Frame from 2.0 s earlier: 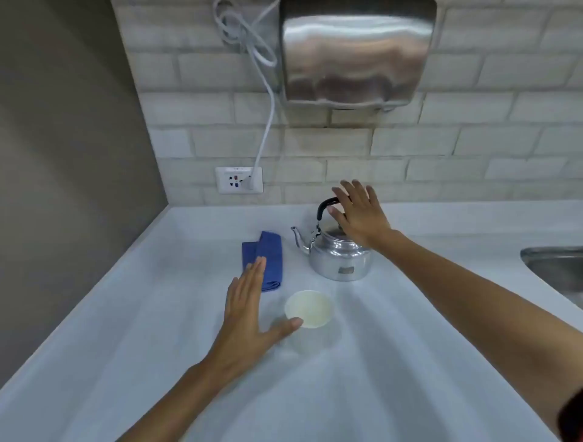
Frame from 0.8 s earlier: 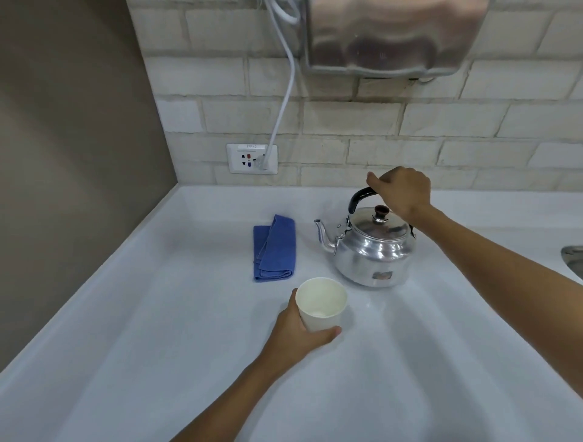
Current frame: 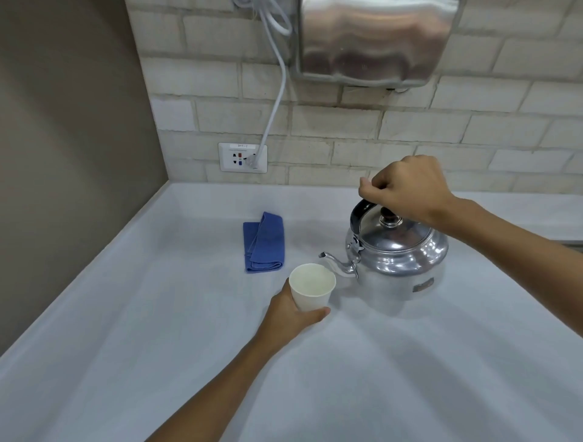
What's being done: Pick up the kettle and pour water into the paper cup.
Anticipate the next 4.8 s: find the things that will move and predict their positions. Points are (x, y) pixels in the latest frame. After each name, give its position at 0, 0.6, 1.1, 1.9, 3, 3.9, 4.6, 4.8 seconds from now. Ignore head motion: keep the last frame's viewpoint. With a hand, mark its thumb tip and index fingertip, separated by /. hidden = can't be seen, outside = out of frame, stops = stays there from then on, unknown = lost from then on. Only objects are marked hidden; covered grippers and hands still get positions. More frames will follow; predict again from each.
silver kettle with black handle: (396, 255) (399, 251) (394, 245) (394, 244) (403, 247) (409, 247) stops
right hand: (366, 177)/(390, 195) (358, 181)/(392, 196) (352, 177)/(388, 193) (351, 173)/(389, 187) (360, 174)/(398, 189) (364, 175)/(402, 188) stops

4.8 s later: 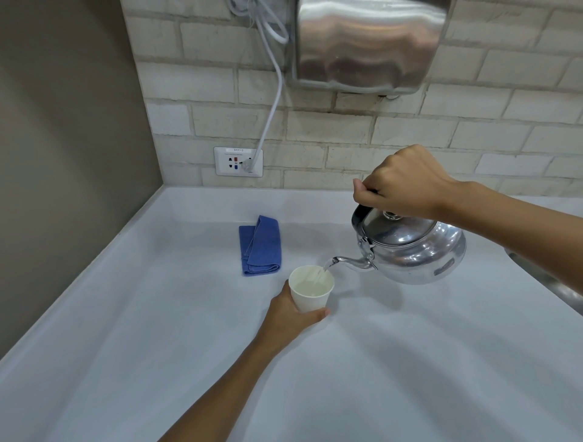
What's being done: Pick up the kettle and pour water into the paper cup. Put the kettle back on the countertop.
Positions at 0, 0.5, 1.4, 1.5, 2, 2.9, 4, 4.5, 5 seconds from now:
silver kettle with black handle: (410, 242) (410, 241) (406, 244) (405, 244) (397, 251) (350, 230) (341, 231) stops
blue cloth: (261, 247) (261, 247) (261, 247) (261, 247) (261, 247) (261, 247) (261, 247) (263, 247) (274, 260)
left hand: (328, 309)/(304, 279) (329, 310)/(305, 279) (329, 310)/(305, 279) (328, 310)/(305, 280) (329, 311)/(307, 280) (331, 312)/(310, 284) (309, 335)/(281, 272) (275, 241)/(260, 224) (291, 252)/(288, 237)
right hand: (361, 177)/(399, 189) (360, 176)/(397, 188) (357, 178)/(394, 191) (356, 179)/(392, 191) (358, 184)/(393, 199) (354, 161)/(365, 179) (347, 248)/(355, 229) (344, 302)/(353, 277) (344, 301)/(353, 275)

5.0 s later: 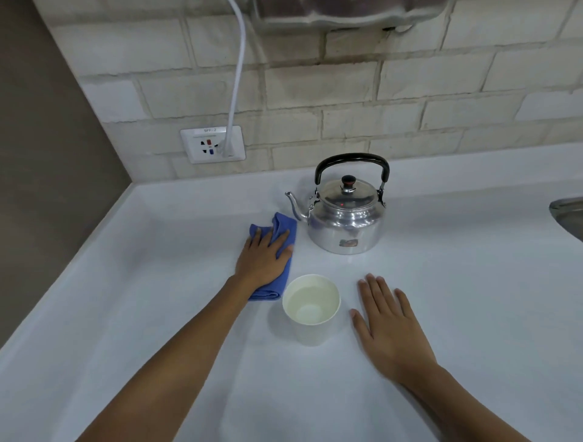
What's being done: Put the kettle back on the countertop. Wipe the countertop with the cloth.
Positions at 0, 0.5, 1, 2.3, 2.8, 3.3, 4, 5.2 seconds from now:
blue cloth: (271, 257) (272, 280) (247, 333) (224, 415) outside outside outside (412, 390)
left hand: (289, 247)/(284, 228) (288, 268)/(291, 246) (267, 318)/(268, 287) (245, 386)/(230, 344) (260, 426)/(244, 375) outside/(305, 388) (375, 424)/(350, 367) (246, 354)/(225, 321)
right hand: (356, 309)/(365, 275) (354, 309)/(364, 276) (354, 309)/(363, 277) (355, 310)/(364, 280) (355, 311)/(365, 280) (356, 311)/(364, 280) (361, 308)/(364, 280) (378, 371)/(368, 329)

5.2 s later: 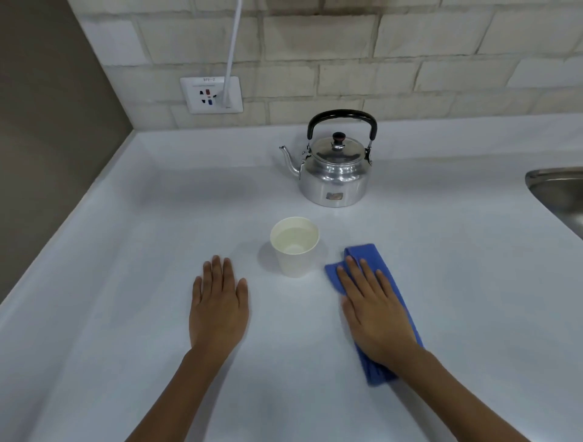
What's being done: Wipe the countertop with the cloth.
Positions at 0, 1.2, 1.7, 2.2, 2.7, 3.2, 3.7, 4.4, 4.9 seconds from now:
blue cloth: (373, 312) (368, 266) (370, 308) (379, 301) (351, 335) (360, 352) (355, 345) (347, 343) (347, 341)
left hand: (239, 280)/(221, 255) (240, 280)/(223, 255) (240, 279)/(222, 254) (238, 279)/(221, 255) (272, 296)/(259, 267) (329, 265)/(321, 228) (334, 281)/(340, 267) (295, 288)/(310, 278) (379, 311)/(349, 275)
right hand: (347, 296)/(343, 265) (346, 259)/(330, 238) (340, 298)/(328, 273) (351, 283)/(351, 252) (362, 259)/(353, 245) (359, 272)/(337, 265) (357, 344)/(359, 331) (338, 427)/(331, 423) (371, 249)/(361, 231)

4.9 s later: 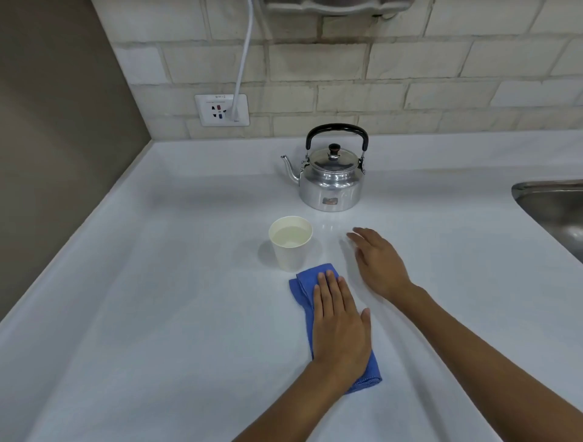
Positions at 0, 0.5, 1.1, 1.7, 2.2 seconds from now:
blue cloth: (335, 328) (275, 338) (232, 301) (257, 244) (261, 215)
left hand: (365, 302)/(339, 268) (286, 315)/(277, 306) (245, 278)/(232, 250) (281, 225)/(293, 217) (272, 200)/(275, 189)
right hand: (361, 248)/(353, 232) (339, 254)/(340, 233) (339, 254)/(339, 233) (338, 252)/(338, 230) (338, 252)/(339, 227)

